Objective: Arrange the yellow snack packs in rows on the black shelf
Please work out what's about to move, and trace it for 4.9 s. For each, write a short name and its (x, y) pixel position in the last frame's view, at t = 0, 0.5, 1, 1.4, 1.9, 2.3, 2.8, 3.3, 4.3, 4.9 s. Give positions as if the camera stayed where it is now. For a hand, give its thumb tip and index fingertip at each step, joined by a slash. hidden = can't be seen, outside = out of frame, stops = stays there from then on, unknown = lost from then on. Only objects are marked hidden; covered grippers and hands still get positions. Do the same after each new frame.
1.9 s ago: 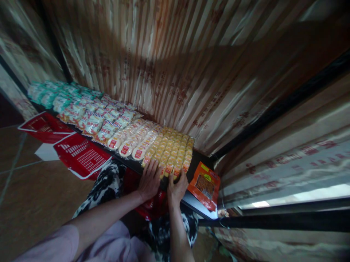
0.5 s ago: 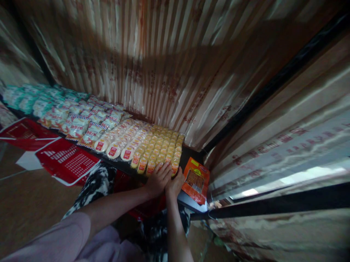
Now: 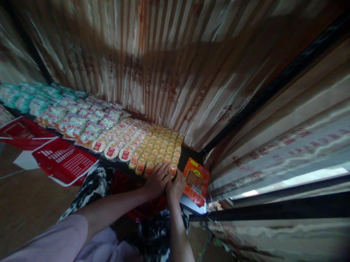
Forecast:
left hand: (170, 181)/(172, 173) (156, 176)/(159, 165) (159, 174)/(164, 162) (162, 175)/(165, 165) (168, 173)/(169, 163) (167, 174)/(169, 164) (150, 180)/(153, 168) (157, 178)/(156, 168) (160, 169)/(157, 160) (161, 170)/(157, 161)

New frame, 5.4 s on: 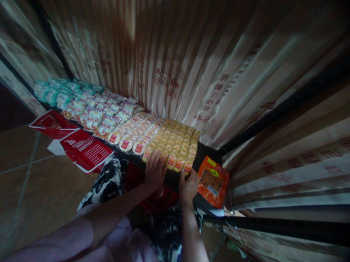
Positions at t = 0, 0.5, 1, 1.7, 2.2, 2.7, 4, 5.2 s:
left hand: (165, 167)/(165, 158) (159, 168)/(159, 158) (161, 165)/(164, 158) (166, 165)/(165, 157) (163, 165)/(164, 158) (164, 166)/(166, 159) (159, 167)/(156, 153) (164, 162)/(164, 150)
right hand: (184, 170)/(189, 167) (184, 170)/(188, 167) (184, 170)/(188, 168) (184, 170)/(188, 167) (184, 170)/(189, 167) (185, 170)/(191, 166) (184, 171)/(196, 167) (192, 162)/(197, 157)

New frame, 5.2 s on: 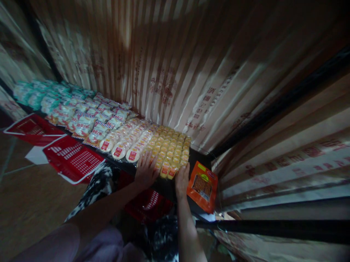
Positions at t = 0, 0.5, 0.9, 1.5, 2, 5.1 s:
right hand: (184, 168)/(188, 163) (183, 166)/(187, 164) (187, 168)/(190, 163) (192, 156)/(191, 153) (190, 156)/(188, 153) (201, 161)/(197, 157)

